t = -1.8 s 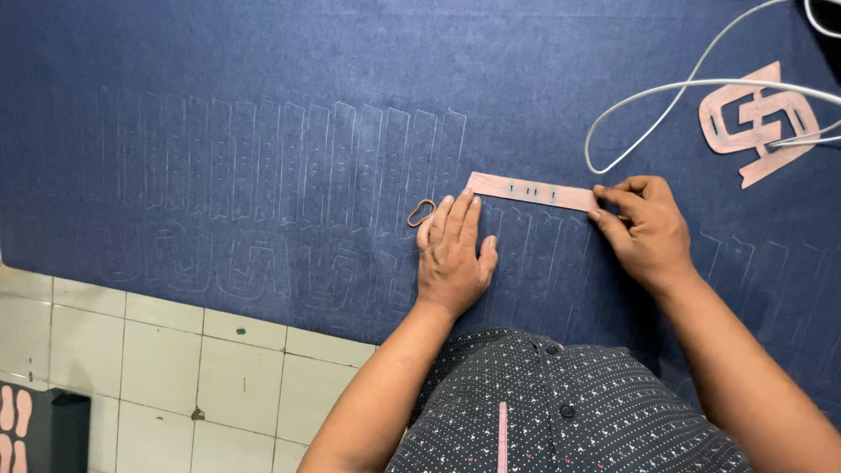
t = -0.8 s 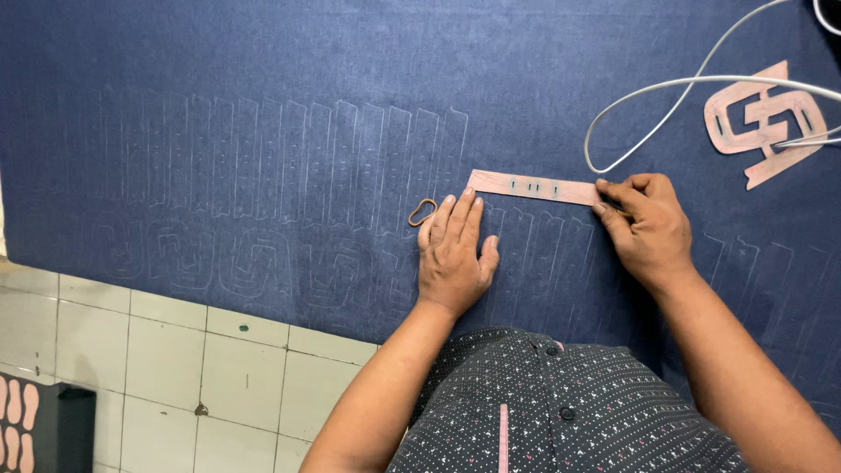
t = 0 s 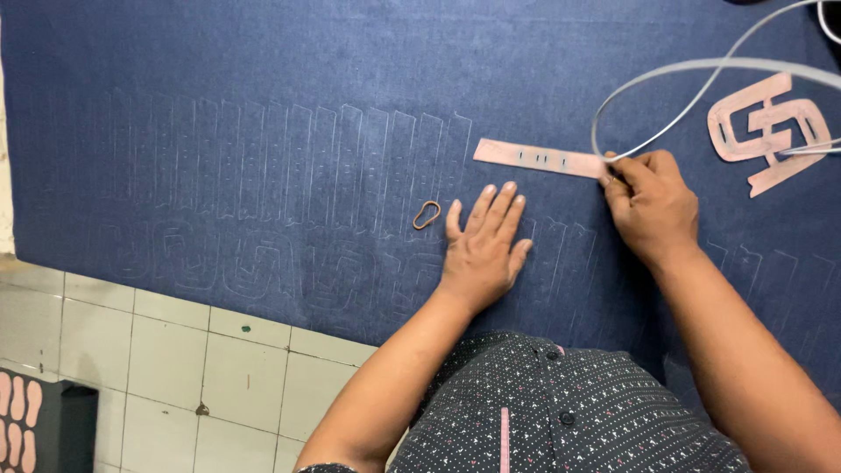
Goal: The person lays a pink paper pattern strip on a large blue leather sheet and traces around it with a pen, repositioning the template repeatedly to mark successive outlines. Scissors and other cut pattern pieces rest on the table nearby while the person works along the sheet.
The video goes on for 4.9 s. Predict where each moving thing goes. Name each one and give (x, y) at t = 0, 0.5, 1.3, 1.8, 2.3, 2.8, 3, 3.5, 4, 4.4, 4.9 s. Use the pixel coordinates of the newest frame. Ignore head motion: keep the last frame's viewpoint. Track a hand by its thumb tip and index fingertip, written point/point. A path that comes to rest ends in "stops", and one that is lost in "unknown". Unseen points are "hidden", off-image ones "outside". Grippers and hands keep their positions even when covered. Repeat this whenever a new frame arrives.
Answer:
pink slotted pattern strip: (541, 159) (547, 147) (548, 147) (547, 148) (540, 195) stops
thin brass-colored pen: (618, 179) (629, 166) (631, 164) (628, 165) (615, 219) (620, 220) stops
left hand: (525, 244)/(516, 198) (554, 221)/(544, 169) (555, 210)/(540, 158) (548, 208)/(538, 159) (532, 249)/(529, 206) (537, 254)/(530, 210) (537, 254)/(530, 210) (534, 265)/(538, 238) (523, 251)/(509, 205) stops
right hand: (604, 179)/(609, 161) (610, 162)/(617, 143) (613, 163)/(621, 142) (612, 167)/(613, 143) (602, 215)/(603, 194) (605, 212)/(611, 195) stops

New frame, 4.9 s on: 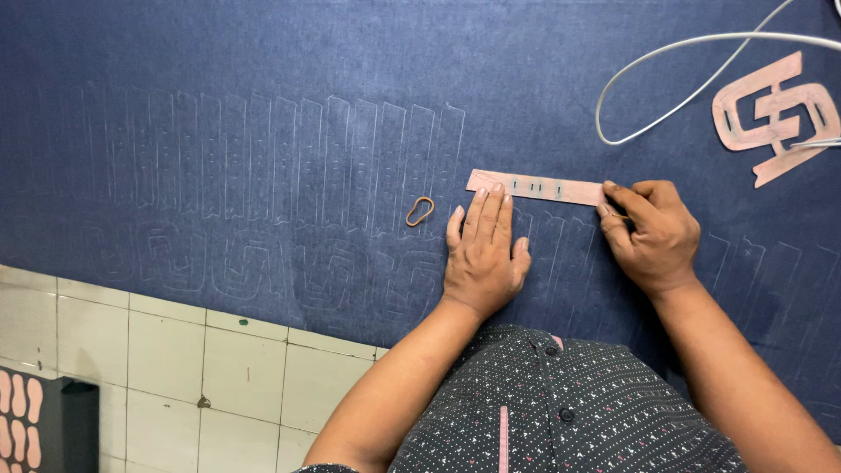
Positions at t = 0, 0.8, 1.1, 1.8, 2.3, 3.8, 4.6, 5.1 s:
thin brass-colored pen: (619, 214) (618, 215) (648, 189) (553, 169) (489, 156) (635, 194) (572, 196) (515, 208)
left hand: (522, 244)/(504, 195) (535, 235)/(543, 194) (542, 234)/(544, 189) (554, 228)/(548, 186) (558, 233)/(553, 195) (539, 215)/(548, 196) (585, 154)/(564, 169) (582, 151)/(558, 183)
right hand: (601, 206)/(609, 186) (599, 206)/(607, 186) (633, 189)/(626, 178) (482, 173)/(481, 172) (476, 168)/(480, 163) (626, 195)/(627, 191) (557, 195)/(564, 188) (505, 210)/(491, 196)

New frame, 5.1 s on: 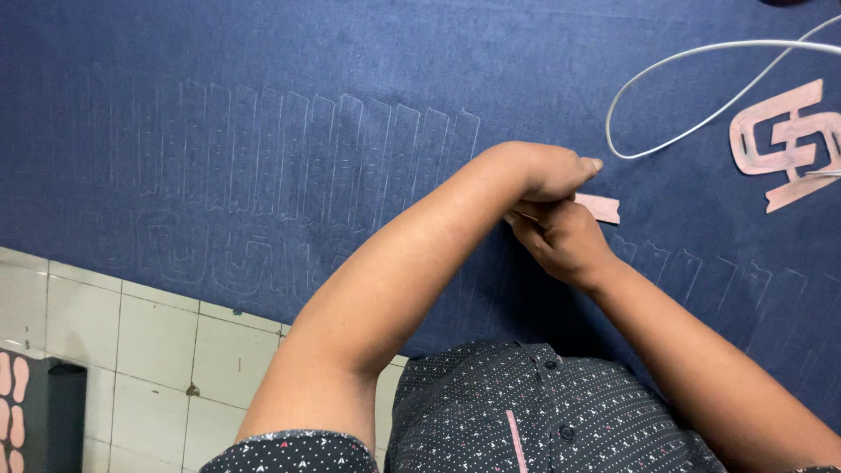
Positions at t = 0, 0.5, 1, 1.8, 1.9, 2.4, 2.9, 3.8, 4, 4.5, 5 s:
pink slotted pattern strip: (552, 201) (551, 199) (546, 197) (547, 198) (547, 198) (548, 198) (548, 198) (556, 179) (557, 174) stops
thin brass-colored pen: (526, 218) (567, 216) (613, 214) (601, 220) (600, 224) (598, 214) (580, 211) hidden hidden (639, 193) (645, 193)
left hand: (597, 165)/(569, 195) (597, 176)/(576, 186) (555, 254)/(552, 208) (554, 258)/(551, 208) (554, 258)/(552, 208) (554, 258)/(551, 208) (555, 260)/(550, 210) (561, 245)/(555, 189) stops
right hand: (514, 220)/(502, 205) (576, 229)/(578, 217) (608, 216)/(602, 205) (591, 221)/(589, 210) (589, 222)/(588, 212) (583, 213)/(583, 206) (568, 213)/(567, 201) (617, 203)/(616, 172) (617, 201)/(629, 169) (622, 196)/(630, 173) (629, 192)/(634, 172)

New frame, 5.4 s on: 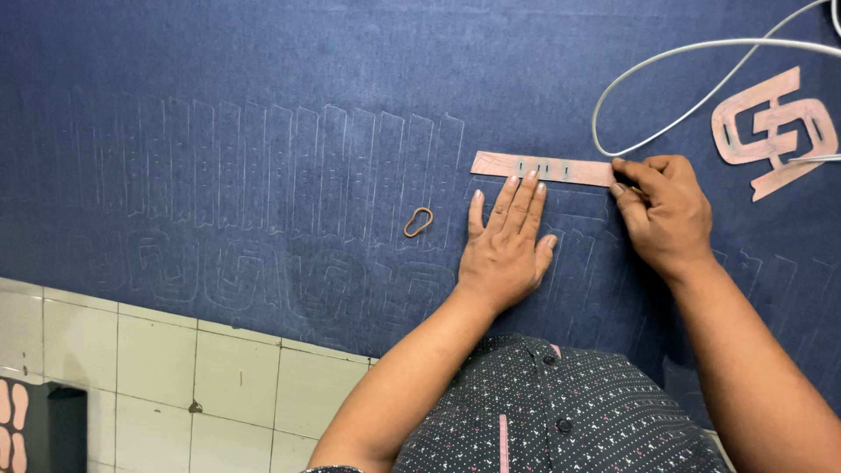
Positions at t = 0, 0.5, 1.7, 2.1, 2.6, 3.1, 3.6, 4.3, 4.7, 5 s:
left hand: (552, 241)/(536, 186) (552, 242)/(534, 186) (557, 237)/(552, 175) stops
right hand: (614, 187)/(619, 166) (613, 188)/(617, 165) (611, 190)/(615, 167) (610, 190)/(615, 168) (558, 183)/(547, 159) (575, 185)/(560, 161) (573, 186)/(561, 163) (613, 194)/(614, 172) (610, 194)/(613, 172) (590, 171)/(586, 150)

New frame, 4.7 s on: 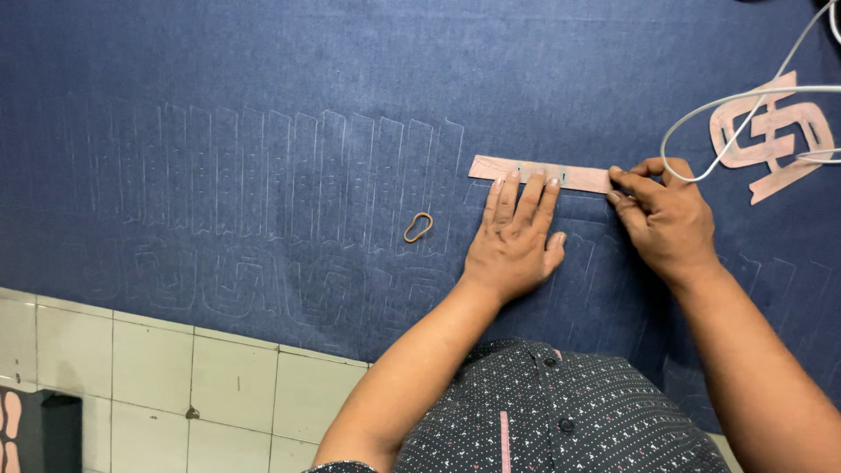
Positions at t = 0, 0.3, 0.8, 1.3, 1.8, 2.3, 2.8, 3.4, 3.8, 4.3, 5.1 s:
thin brass-colored pen: (628, 196) hidden hidden hidden (631, 177) (639, 192) (628, 200) (520, 202) (551, 199) (597, 194) (568, 181)
left hand: (561, 237)/(551, 180) (563, 240)/(553, 182) (559, 233)/(555, 174) (564, 241)/(561, 179) (566, 235)/(562, 177) (554, 221)/(567, 181) (584, 164)/(558, 179) (591, 146)/(568, 179) (590, 159)/(578, 163) (549, 239)/(548, 186) (545, 238)/(544, 185)
right hand: (611, 195)/(614, 173) (592, 173)/(587, 151) (486, 158)/(488, 153) (486, 148)/(489, 142) (615, 176)/(613, 169) (631, 191)/(636, 186) (612, 200)/(617, 194) (501, 201)/(493, 191) (570, 205)/(574, 197) (592, 193)/(591, 185) (561, 182)/(564, 176)

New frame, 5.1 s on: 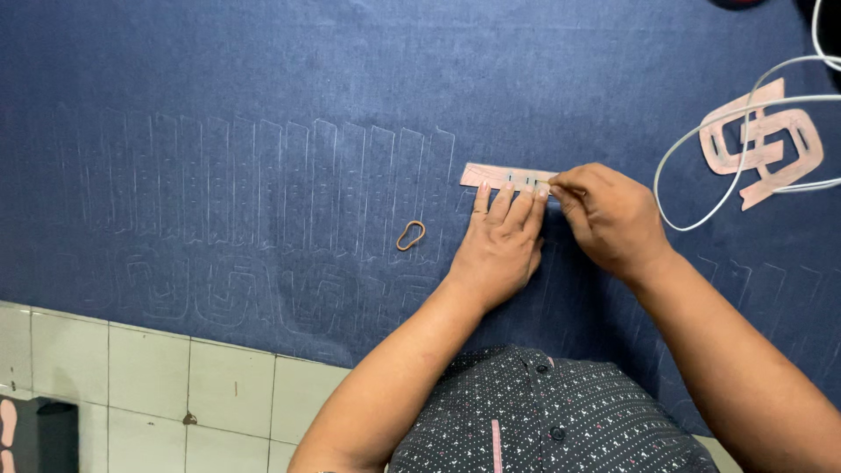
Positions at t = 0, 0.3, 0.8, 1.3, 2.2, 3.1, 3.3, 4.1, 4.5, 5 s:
pink slotted pattern strip: (531, 180) (531, 179) (531, 180) (540, 152) stops
thin brass-colored pen: (562, 188) (557, 186) (535, 193) (568, 184) (624, 167) (625, 170) (624, 169) hidden hidden hidden
left hand: (540, 243)/(539, 191) (539, 244)/(539, 195) (542, 244)/(536, 215) (551, 215)/(546, 161) (528, 202)/(528, 167) (444, 155)/(457, 138) (450, 157)/(457, 141) (462, 158)/(463, 145) (463, 158)/(464, 145) (555, 206)/(566, 166)
right hand: (555, 189)/(558, 182) (548, 189)/(549, 181) (531, 189)/(531, 181) (599, 185)/(612, 146) (610, 170)/(613, 150) (609, 171)/(613, 153) (607, 172)/(613, 154) (605, 170)/(609, 153) stops

